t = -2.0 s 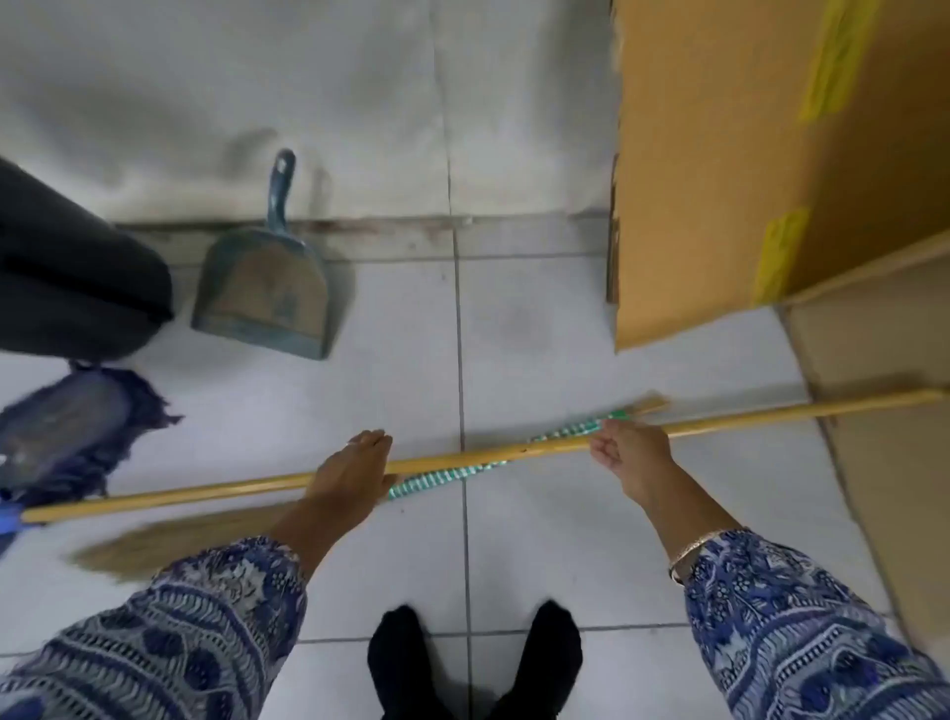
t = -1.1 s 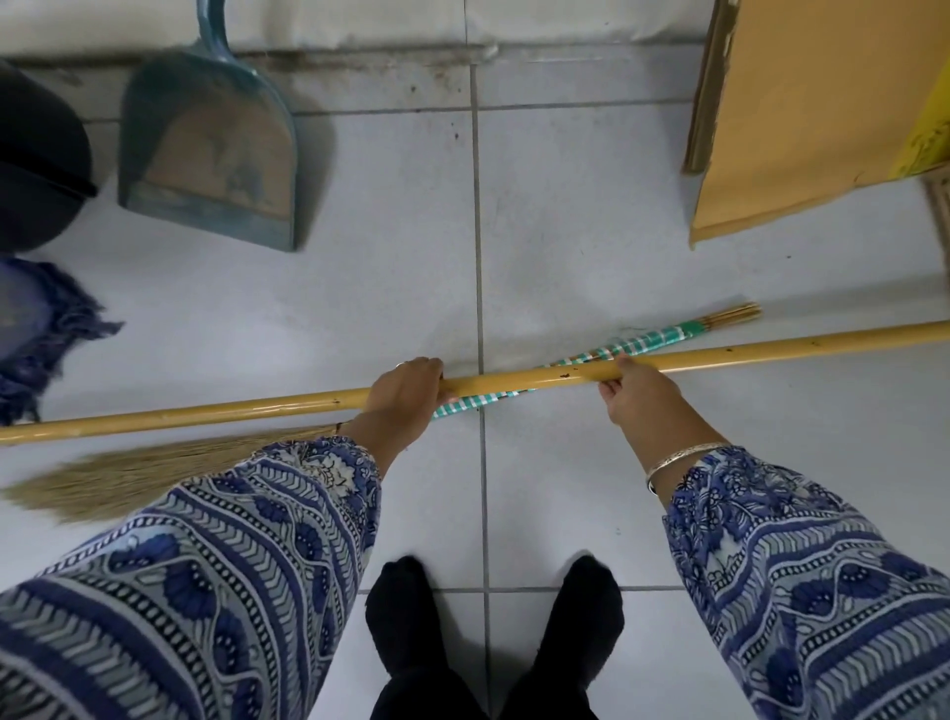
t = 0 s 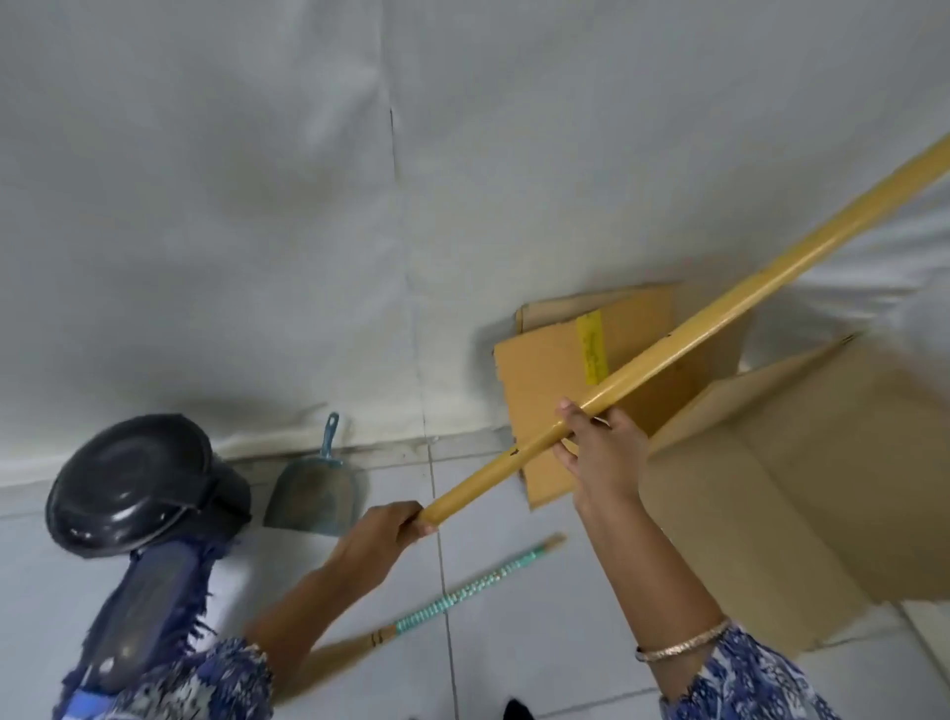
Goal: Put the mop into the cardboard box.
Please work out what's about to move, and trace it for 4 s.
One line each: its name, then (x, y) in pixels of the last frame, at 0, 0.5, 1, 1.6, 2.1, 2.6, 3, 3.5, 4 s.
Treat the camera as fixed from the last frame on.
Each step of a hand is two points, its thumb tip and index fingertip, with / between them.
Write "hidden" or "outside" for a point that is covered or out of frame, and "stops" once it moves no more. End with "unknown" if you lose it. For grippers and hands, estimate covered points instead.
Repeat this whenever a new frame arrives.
blue flat mop with yellow handle: (451, 502) (919, 435) outside outside outside outside outside outside outside
left hand: (435, 523)/(417, 545) (806, 454)/(727, 480) outside outside outside outside outside outside outside/(946, 233)
right hand: (562, 400)/(567, 408) outside unknown

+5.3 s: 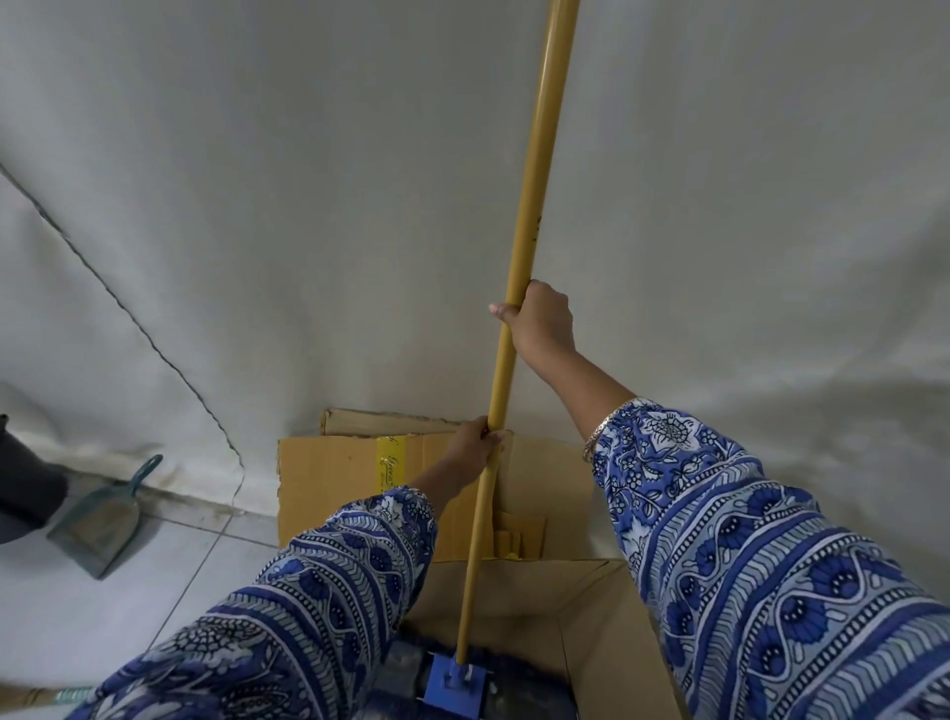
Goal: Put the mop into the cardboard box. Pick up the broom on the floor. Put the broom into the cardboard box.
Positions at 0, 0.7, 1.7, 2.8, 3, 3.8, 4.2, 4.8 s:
blue flat mop with yellow handle: (499, 404) (486, 395) (492, 399) (243, 660) stops
straw broom with green-and-white handle: (67, 695) (67, 695) (67, 695) (67, 695) (67, 695) (68, 689) (93, 682) outside
left hand: (498, 432)/(501, 438) (489, 418)/(487, 425) (494, 425)/(479, 417) outside outside (50, 700)/(66, 677) (73, 684)/(87, 674) outside
right hand: (492, 300)/(510, 308) (475, 294)/(492, 295) (474, 303)/(496, 302) (98, 617)/(187, 572) (33, 662)/(114, 624) unknown

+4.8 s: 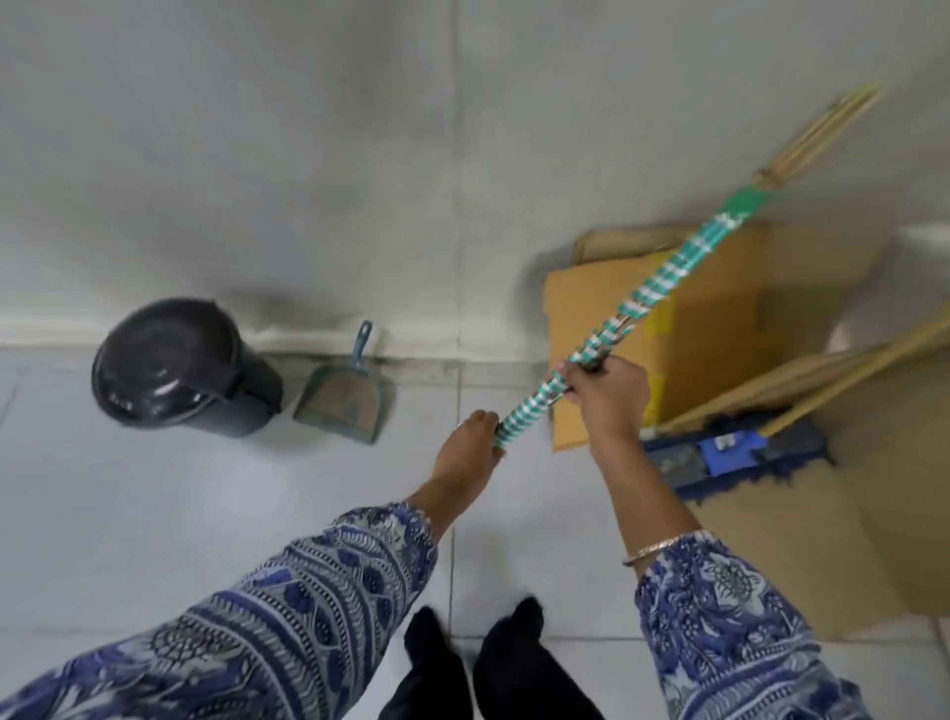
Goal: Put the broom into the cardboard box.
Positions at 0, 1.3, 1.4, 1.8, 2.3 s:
straw broom with green-and-white handle: (505, 432) outside outside outside outside
left hand: (510, 448)/(501, 435) outside outside outside outside
right hand: (561, 357)/(573, 369) outside outside outside outside

